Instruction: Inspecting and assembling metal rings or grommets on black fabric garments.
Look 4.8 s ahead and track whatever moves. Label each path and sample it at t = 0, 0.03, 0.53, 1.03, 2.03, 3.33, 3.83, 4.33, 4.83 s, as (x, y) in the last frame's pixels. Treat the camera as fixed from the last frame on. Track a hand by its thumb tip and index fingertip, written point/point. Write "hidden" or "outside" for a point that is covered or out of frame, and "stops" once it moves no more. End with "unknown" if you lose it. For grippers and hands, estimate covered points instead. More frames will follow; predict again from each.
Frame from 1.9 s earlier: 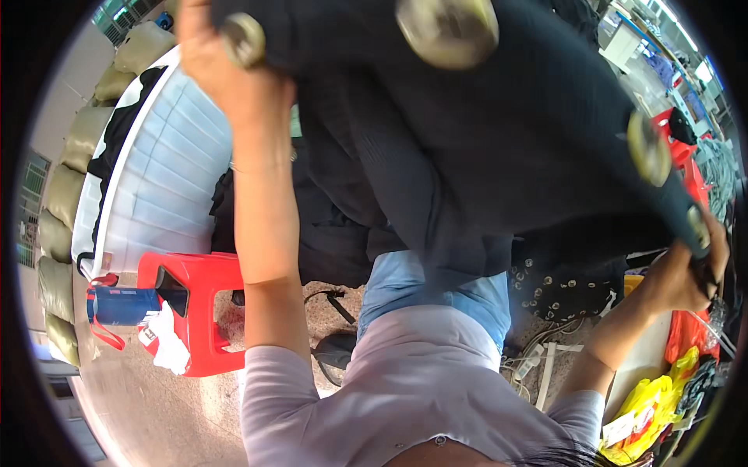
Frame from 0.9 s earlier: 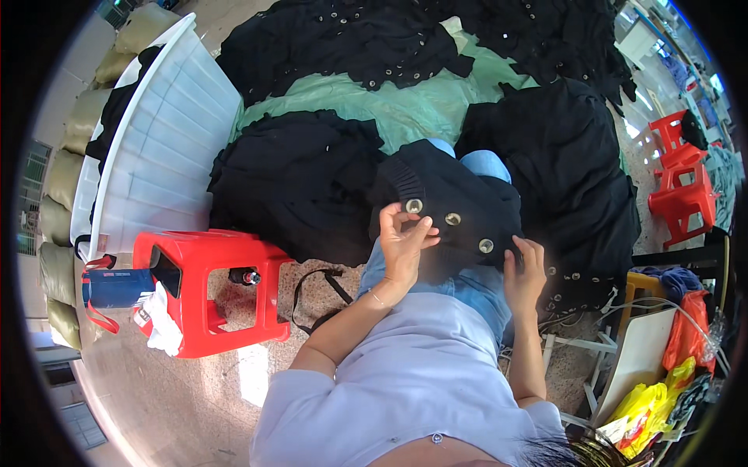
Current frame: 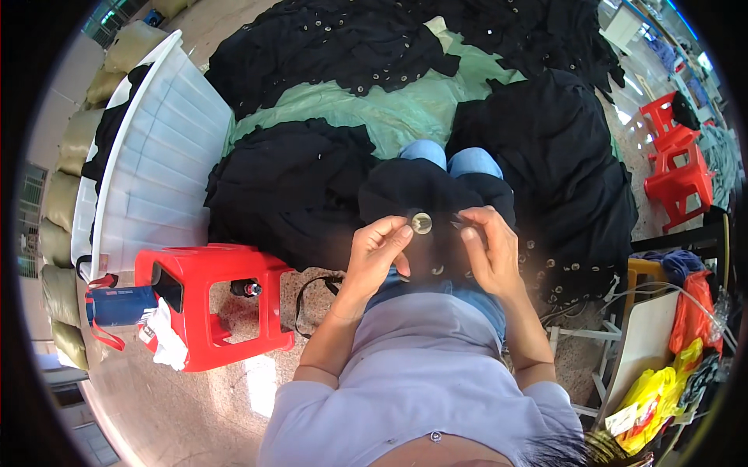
small black thread snips: (463, 223) (459, 222) (444, 233) (445, 233) hidden hidden (443, 243) (444, 241) hidden
left hand: (409, 227)/(417, 229) (409, 227)/(417, 229) (418, 233)/(425, 234) (418, 234)/(426, 237) (425, 250)/(431, 232) (419, 236)/(422, 229) (421, 241)/(422, 232) stops
right hand: (471, 231)/(468, 214) (465, 232)/(465, 215) (445, 244)/(446, 222) (448, 238)/(454, 228) (440, 234)/(441, 233) (459, 235)/(458, 227) (444, 246)/(451, 241) (448, 246)/(455, 242) unknown

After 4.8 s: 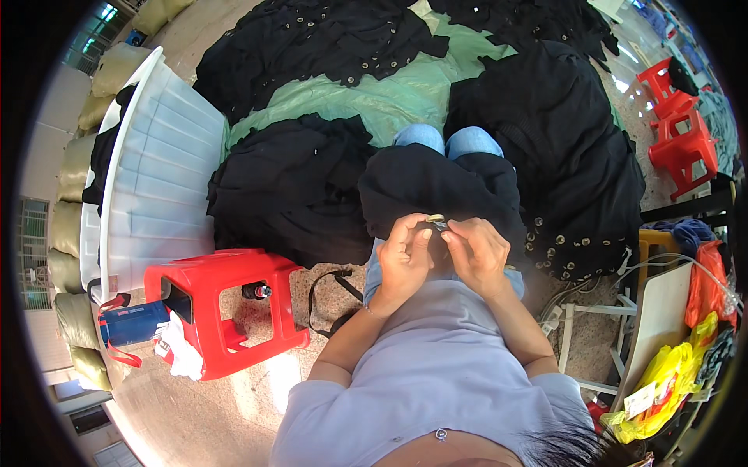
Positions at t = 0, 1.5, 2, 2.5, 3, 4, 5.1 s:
small black thread snips: hidden (452, 220) (464, 208) (456, 226) (475, 212) (450, 229) (446, 232)
left hand: (426, 230)/(425, 218) (428, 228)/(429, 216) (427, 230)/(431, 225) (430, 235)/(434, 233) (427, 228)/(431, 225) (431, 231)/(435, 228) (429, 233)/(435, 232)

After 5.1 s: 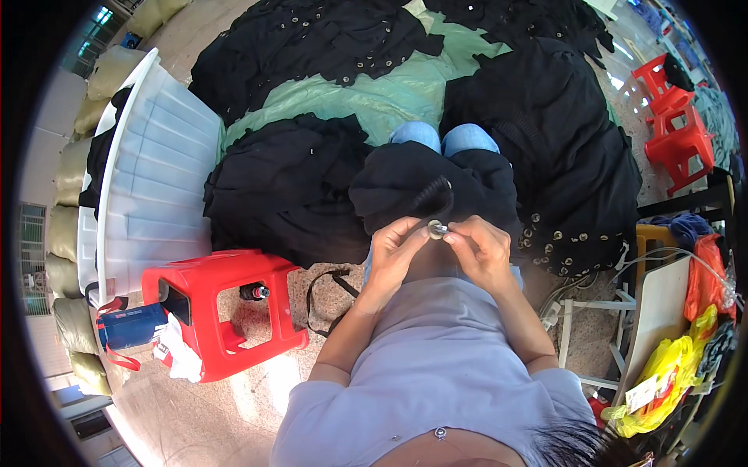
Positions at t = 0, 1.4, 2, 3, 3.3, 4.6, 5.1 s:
small black thread snips: (444, 229) hidden (440, 224) (465, 210) (462, 212) (448, 225) (447, 227)
left hand: (427, 230)/(433, 229) (427, 230)/(423, 219) (427, 231)/(424, 218) (429, 231)/(426, 221) (433, 244)/(421, 205) (429, 232)/(431, 223) (429, 232)/(433, 228)
right hand: (446, 235)/(456, 233) (462, 218)/(459, 206) (442, 232)/(450, 225) (457, 221)/(463, 204) (443, 208)/(445, 205) (455, 232)/(461, 227) (449, 233)/(459, 231)

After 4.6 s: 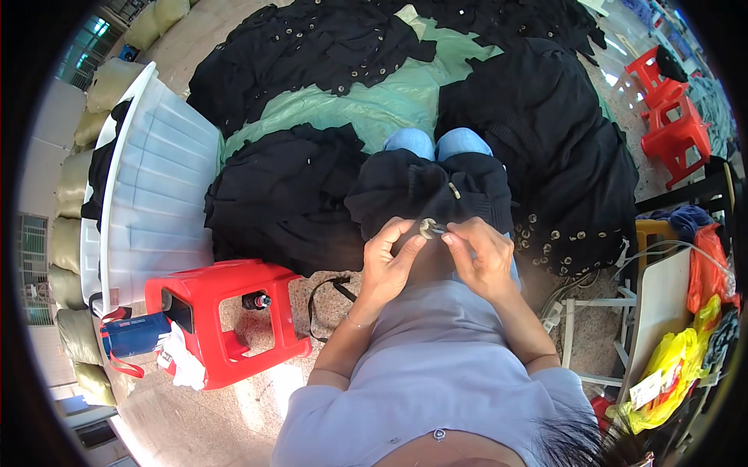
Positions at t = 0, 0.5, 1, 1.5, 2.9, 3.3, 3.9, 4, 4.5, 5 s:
small black thread snips: (442, 229) (440, 230) (451, 241) hidden (439, 232) (438, 233) (438, 233) (438, 233) (457, 212) (474, 194)
right hand: (448, 235)/(454, 230) (443, 236)/(452, 234) (439, 248)/(448, 222) (440, 229)/(443, 228) (445, 240)/(450, 229) (442, 239)/(448, 229) (441, 240)/(448, 232) (443, 239)/(448, 231) (440, 223)/(444, 219) (458, 188)/(465, 181)

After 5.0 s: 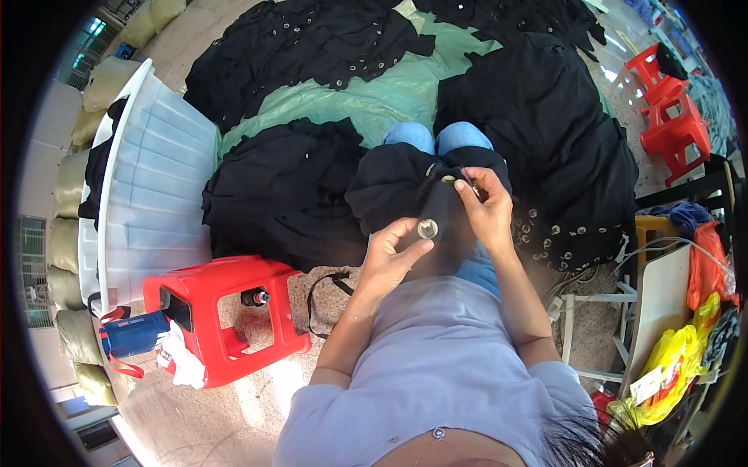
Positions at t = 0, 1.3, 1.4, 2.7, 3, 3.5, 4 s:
small black thread snips: (475, 188) (453, 215) (453, 216) (439, 224) (438, 226) (438, 226) (452, 215)
left hand: (431, 244)/(429, 232) (428, 233)/(427, 215) (429, 232)/(428, 216) (424, 229)/(421, 220) stops
right hand: (459, 182)/(465, 175) (440, 220)/(445, 218) (440, 220)/(444, 218) (443, 229)/(450, 224) (441, 231)/(449, 226) (441, 232)/(450, 228) (453, 220)/(458, 219)

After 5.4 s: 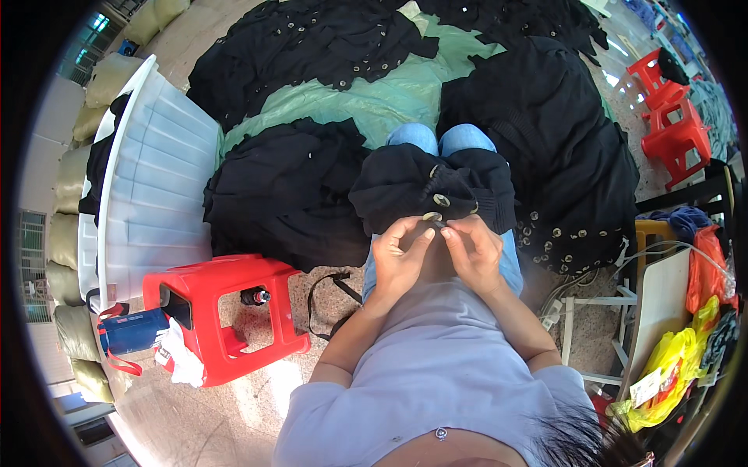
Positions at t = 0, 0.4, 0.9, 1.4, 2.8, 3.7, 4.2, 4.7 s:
small black thread snips: (439, 224) (440, 224) (440, 224) (438, 236) (451, 226) (505, 200) (475, 226) (461, 231)
left hand: (429, 232)/(425, 220) (429, 232)/(426, 220) (429, 231)/(426, 220) (429, 233)/(425, 222) (432, 231)/(429, 218) (442, 248)/(443, 236) (441, 236)/(441, 227) (438, 233)/(437, 222)

